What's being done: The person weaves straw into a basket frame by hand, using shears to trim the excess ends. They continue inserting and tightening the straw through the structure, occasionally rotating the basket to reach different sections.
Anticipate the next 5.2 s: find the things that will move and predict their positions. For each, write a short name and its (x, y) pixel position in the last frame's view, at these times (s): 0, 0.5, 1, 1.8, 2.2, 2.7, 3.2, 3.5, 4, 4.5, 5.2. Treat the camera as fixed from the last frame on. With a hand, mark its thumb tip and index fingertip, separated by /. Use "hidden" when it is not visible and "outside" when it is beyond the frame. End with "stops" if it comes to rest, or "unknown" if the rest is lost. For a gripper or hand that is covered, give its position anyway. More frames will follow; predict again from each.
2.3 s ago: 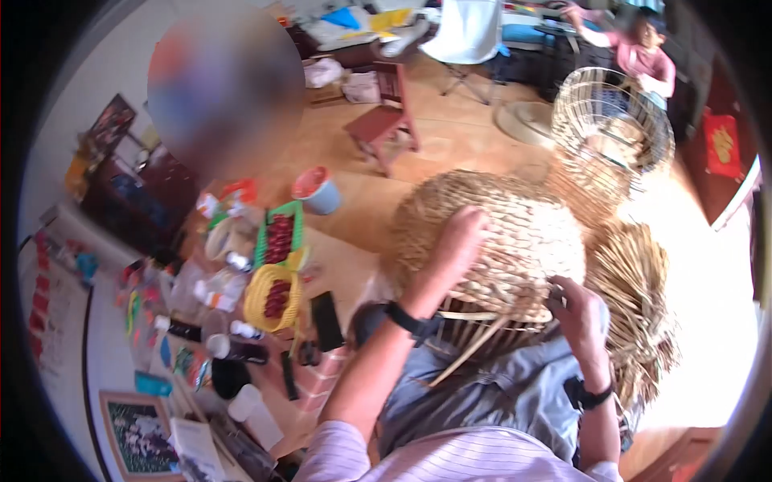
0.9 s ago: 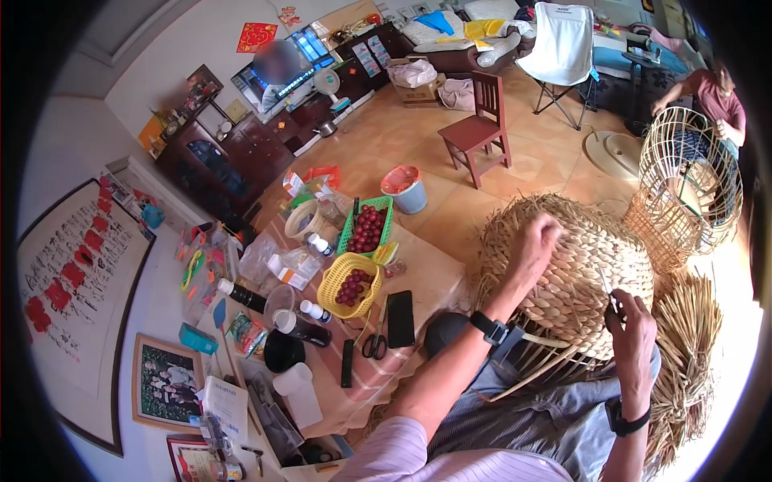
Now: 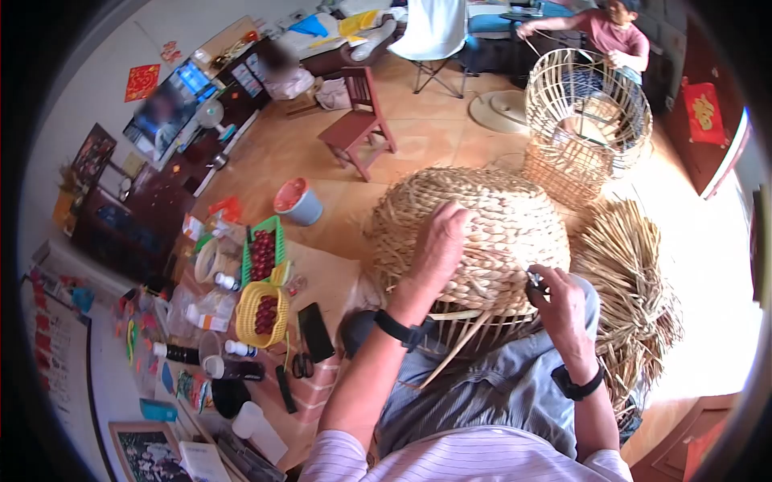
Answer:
black-handled shears: (534, 281) (538, 282) (528, 274) (531, 282) (523, 270) (516, 257) (511, 244) (503, 241) (504, 239) (542, 280) (534, 272)
left hand: (460, 226)/(471, 214) (471, 226)/(471, 226) (471, 228)/(477, 225) (470, 220)/(470, 213) (465, 228)/(469, 221) (468, 222)/(465, 219) (465, 228)/(471, 220) (465, 229)/(469, 221) (427, 209)/(429, 201) (492, 258)/(500, 246) (509, 255)/(501, 249)
right hand: (531, 292)/(534, 271) (536, 296)/(539, 274) (527, 288)/(530, 266) (531, 296)/(533, 274) (522, 281)/(523, 260) (519, 272)/(520, 253) (515, 259)/(519, 244) (510, 251)/(515, 244) (511, 253)/(512, 235) (542, 295)/(545, 271) (545, 290)/(538, 263)

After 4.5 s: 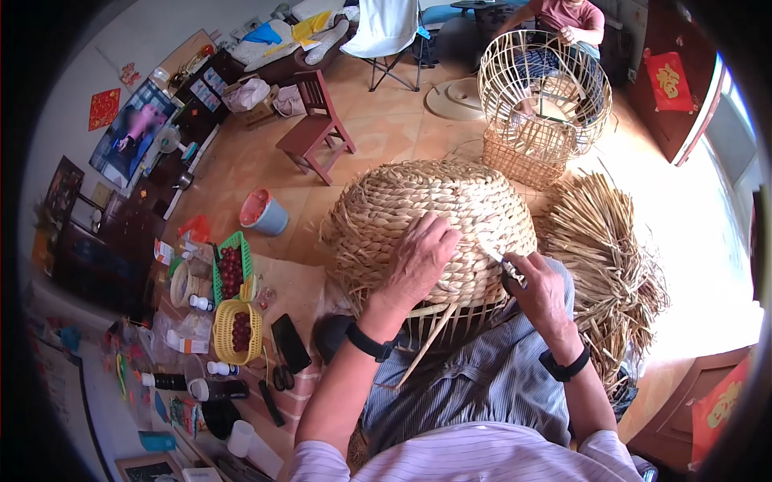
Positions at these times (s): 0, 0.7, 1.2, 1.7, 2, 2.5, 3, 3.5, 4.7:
woven straw basket: (434, 237) (420, 238) (407, 244) (409, 242) (414, 240) (429, 242) (416, 241) stops
black-handled shears: (507, 266) (496, 259) (510, 268) (511, 281) (504, 285) (491, 278) (503, 280) (504, 278) (479, 255)
left hand: (449, 251)/(455, 238) (468, 245)/(459, 240) (452, 231)/(449, 230) (390, 226)/(387, 195) (396, 253)/(405, 235) (427, 254)/(434, 241) (448, 258)/(438, 244) (448, 251)/(452, 239) (449, 251)/(444, 246)
right hand: (508, 281)/(508, 257) (510, 276)/(499, 250) (514, 277)/(511, 256) (514, 293)/(508, 269) (506, 300)/(501, 277) (500, 293)/(495, 270) (509, 289)/(503, 268) (508, 286)/(503, 266) (500, 262)/(480, 246)

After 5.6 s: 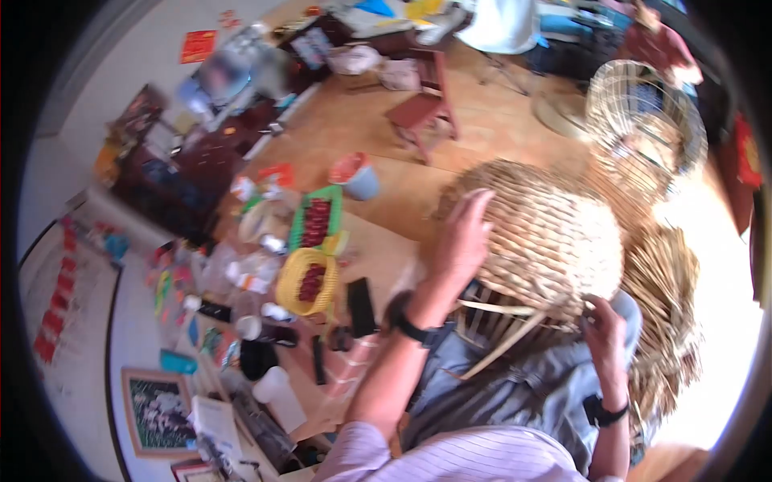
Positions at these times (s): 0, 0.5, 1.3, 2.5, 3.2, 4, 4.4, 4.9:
woven straw basket: (533, 245) (537, 243) (527, 240) (522, 242) (537, 244) (521, 241) stops
black-handled shears: (587, 311) (568, 283) (565, 281) (574, 302) (568, 276) (586, 293) (585, 296) (597, 306)
left hand: (486, 224)/(489, 191) (523, 260)/(533, 249) (537, 265)/(533, 260) (523, 261)/(523, 254) (525, 259)/(524, 253) (475, 204)/(476, 201) (518, 271)/(532, 255) (523, 283)/(525, 275)
right hand: (583, 322)/(586, 299) (576, 298)/(575, 275) (579, 297)/(573, 274) (576, 315)/(572, 288) (575, 297)/(570, 272) (585, 302)/(588, 280) (588, 313)/(589, 285) (591, 313)/(599, 292)

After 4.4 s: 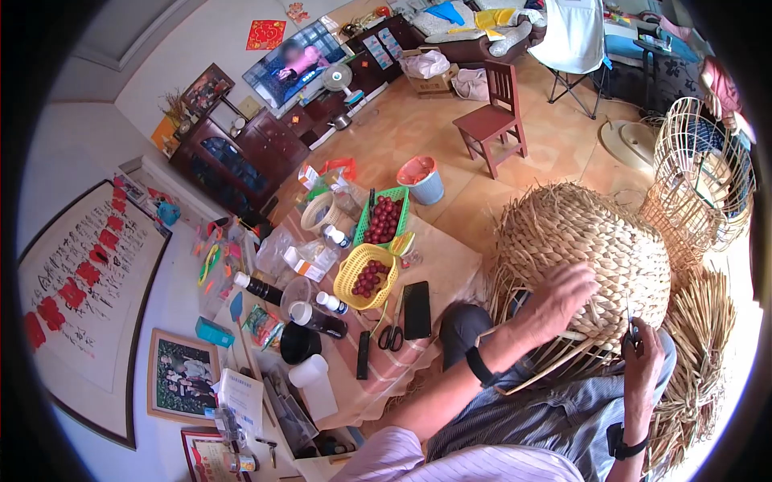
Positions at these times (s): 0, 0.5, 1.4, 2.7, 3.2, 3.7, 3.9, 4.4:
black-handled shears: (632, 330) (640, 341) (656, 341) stops
left hand: (577, 297)/(593, 283) (580, 309)/(583, 301) stops
right hand: (631, 347)/(637, 320) (633, 348)/(644, 328) (654, 338)/(659, 324) (649, 345)/(656, 330) stops

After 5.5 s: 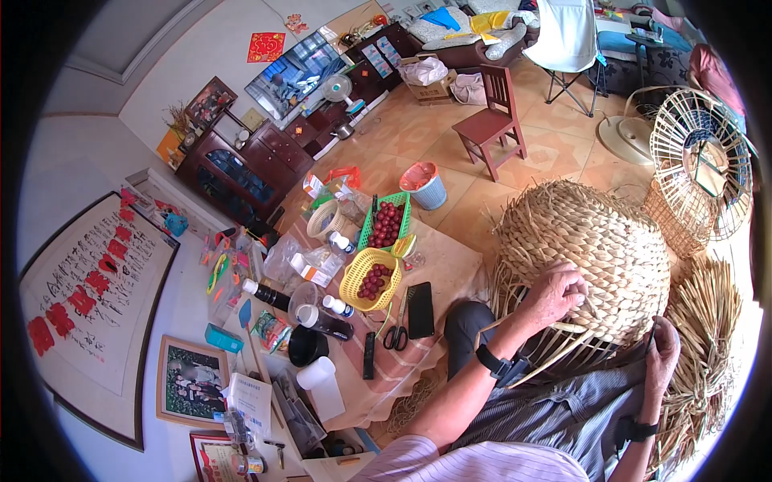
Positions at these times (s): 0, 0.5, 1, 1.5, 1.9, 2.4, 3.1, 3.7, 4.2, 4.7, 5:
woven straw basket: (583, 264) (598, 270) (598, 268) (599, 269) (597, 268) (586, 264) (585, 259) (578, 260) stops
black-handled shears: (653, 335) (638, 346) (618, 334) (617, 333) (615, 333) (580, 297) (570, 287) (562, 281) (556, 287) (556, 289) (552, 281)
short straw offcuts: hidden (590, 303) (592, 315) (595, 311) (548, 266) (539, 271) (535, 274) (521, 257) (530, 264) (531, 265) (525, 263)
left hand: (578, 299)/(578, 293) (582, 303)/(587, 292) (592, 316)/(592, 311) (598, 321)/(597, 314) (551, 270)/(550, 261) (550, 265)/(536, 268) (544, 270)/(539, 267) (533, 258)/(520, 268) (535, 262)/(527, 265) (536, 262)/(533, 269) (531, 262)/(529, 263)
right hand: (648, 336)/(657, 320) (630, 358)/(639, 332) (624, 354)/(625, 327) (625, 352)/(622, 330) (618, 353)/(622, 328) (592, 315)/(591, 296) (581, 309)/(576, 294) (574, 297)/(572, 281) (568, 294)/(565, 281) stops

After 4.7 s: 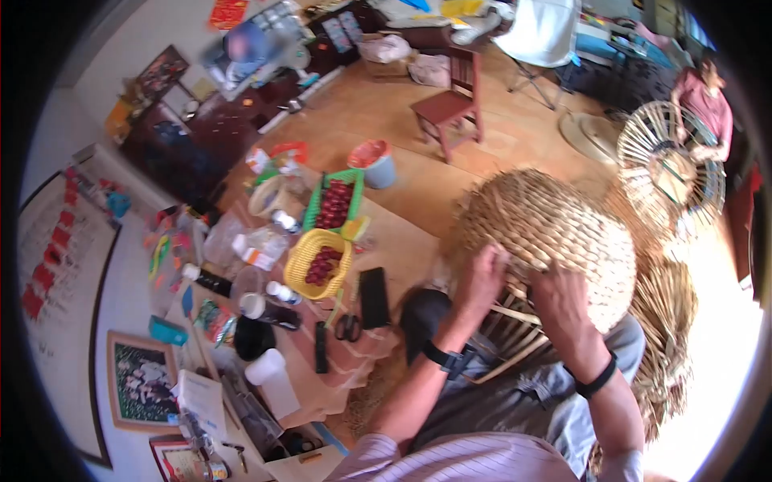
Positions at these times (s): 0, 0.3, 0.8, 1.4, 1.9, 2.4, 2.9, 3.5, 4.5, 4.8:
black-handled shears: (528, 282) (525, 274) (535, 283) (527, 279) (529, 271) (518, 258) (520, 273) (524, 272) (515, 280) (509, 281)
short straw offcuts: (501, 255) (494, 253) (472, 237) (496, 236) (490, 237) (489, 238) (491, 240) (468, 220) (480, 267) (485, 263)
left hand: (506, 252)/(502, 259) (501, 252)/(498, 253) (488, 242)/(490, 246) (501, 240)/(486, 239) (496, 239)/(483, 235) (497, 241)/(484, 242) (495, 245)/(488, 241) (474, 228)/(475, 234) (488, 268)/(485, 269) (492, 265)/(489, 267)
right hand: (540, 291)/(537, 283) (539, 289)/(539, 279) (547, 286)/(543, 276) (543, 291)/(537, 275) (545, 278)/(541, 262) (529, 278)/(525, 265) (532, 281)/(528, 272) (535, 273)/(532, 263) (531, 299)/(529, 279) (522, 298)/(521, 280)

